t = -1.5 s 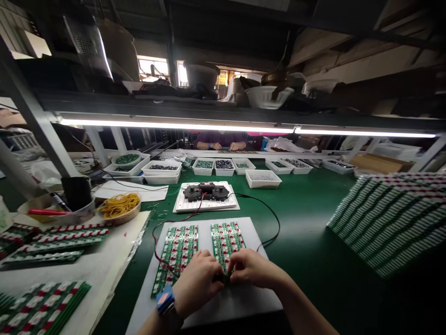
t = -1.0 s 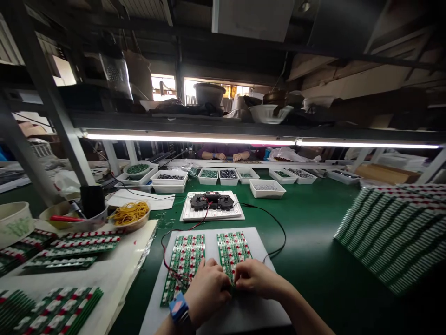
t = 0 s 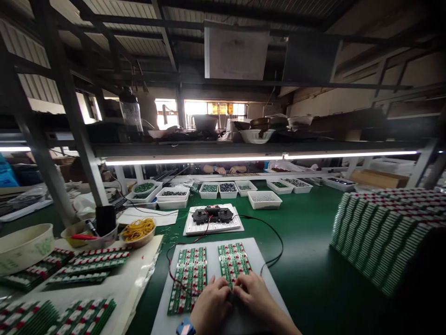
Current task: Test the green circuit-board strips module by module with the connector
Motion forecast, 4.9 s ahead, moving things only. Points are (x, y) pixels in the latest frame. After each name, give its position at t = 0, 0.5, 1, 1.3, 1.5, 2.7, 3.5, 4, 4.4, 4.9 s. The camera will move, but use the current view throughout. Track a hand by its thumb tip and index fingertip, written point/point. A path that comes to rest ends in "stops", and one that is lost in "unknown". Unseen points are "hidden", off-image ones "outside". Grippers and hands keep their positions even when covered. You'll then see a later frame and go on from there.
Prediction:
red and black test lead with connector: (169, 266) (170, 266) (169, 267) (169, 268) (170, 267) (153, 277) (154, 274) stops
black test cable with plug: (282, 240) (279, 236) (277, 235) (277, 236) (276, 235) (268, 243) (270, 244) (274, 244) stops
left hand: (224, 306)/(233, 298) (224, 313)/(233, 304) (228, 318)/(233, 303) (226, 315)/(232, 303) (226, 311)/(232, 300) (194, 312)/(202, 299) (189, 314)/(203, 303) stops
right hand: (237, 287)/(234, 291) (239, 292)/(235, 295) (238, 292)/(235, 297) (239, 293)/(236, 298) (238, 292)/(236, 297) (209, 298)/(205, 300) (200, 297)/(205, 300) (210, 298)/(208, 298) stops

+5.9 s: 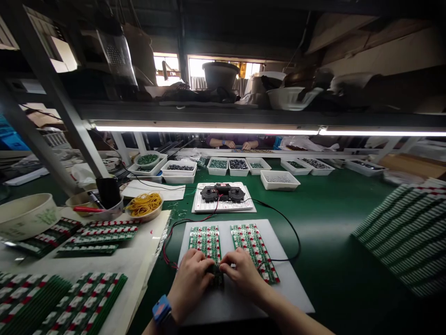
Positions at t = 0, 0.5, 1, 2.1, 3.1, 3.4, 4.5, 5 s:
left hand: (207, 273)/(216, 267) (208, 275)/(217, 269) (209, 274)/(216, 272) (207, 275)/(215, 271) (208, 263)/(215, 259) (208, 263)/(214, 263) (209, 257)/(215, 252) (209, 255)/(215, 251)
right hand: (222, 264)/(220, 269) (222, 267)/(221, 272) (216, 265)/(220, 267) (222, 267)/(220, 271) (222, 256)/(220, 260) (216, 255)/(219, 258) (221, 251)/(218, 254) (220, 247)/(218, 253)

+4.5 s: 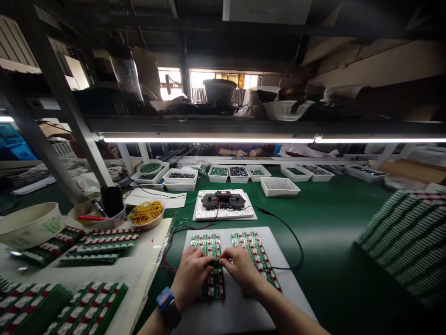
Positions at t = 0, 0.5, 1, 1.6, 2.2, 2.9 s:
left hand: (210, 266)/(216, 261) (210, 264)/(216, 260) (209, 264)/(216, 263) (208, 264)/(216, 258) (210, 263)/(215, 260) (210, 254)/(215, 250)
right hand: (222, 259)/(219, 263) (222, 256)/(220, 262) (216, 254)/(220, 260) (220, 257)/(219, 262) (221, 256)/(219, 261) (221, 249)/(218, 252)

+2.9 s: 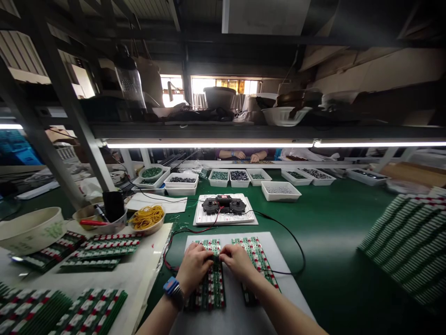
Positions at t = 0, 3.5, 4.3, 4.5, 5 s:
left hand: (210, 260)/(216, 256) (205, 260)/(205, 257) (212, 256)/(215, 252) stops

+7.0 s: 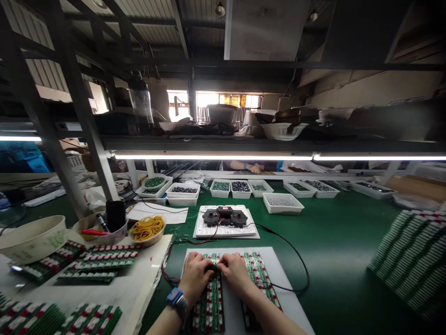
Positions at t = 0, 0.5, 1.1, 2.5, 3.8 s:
left hand: (211, 271)/(214, 267) (211, 262)/(214, 256) (212, 263)/(215, 259) (211, 263)/(213, 258) (211, 255)/(214, 251)
right hand: (221, 264)/(218, 267) (221, 257)/(217, 259) (220, 258)/(218, 261) (218, 254)/(219, 261) (220, 249)/(217, 253)

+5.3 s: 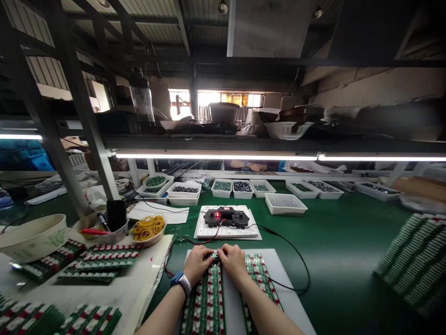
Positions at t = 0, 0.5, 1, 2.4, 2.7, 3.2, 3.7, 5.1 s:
red and black test lead with connector: (166, 262) (165, 262) (165, 262) (161, 256) (161, 254) (161, 253) (161, 254) (160, 257)
black test cable with plug: (306, 264) (306, 264) (306, 264) (298, 257) stops
left hand: (212, 257)/(215, 254) (212, 257)/(214, 253) (213, 257)/(214, 253) (204, 257)/(206, 254) (203, 258)/(207, 254) (203, 259)/(206, 254) (204, 260)/(206, 256) (203, 268)/(207, 263)
right hand: (220, 249)/(220, 256) (221, 248)/(221, 255) (222, 250)/(219, 255) (211, 250)/(210, 255) (209, 250)/(210, 255) (214, 252)/(212, 258) (214, 252)/(212, 257) (214, 259)/(212, 264)

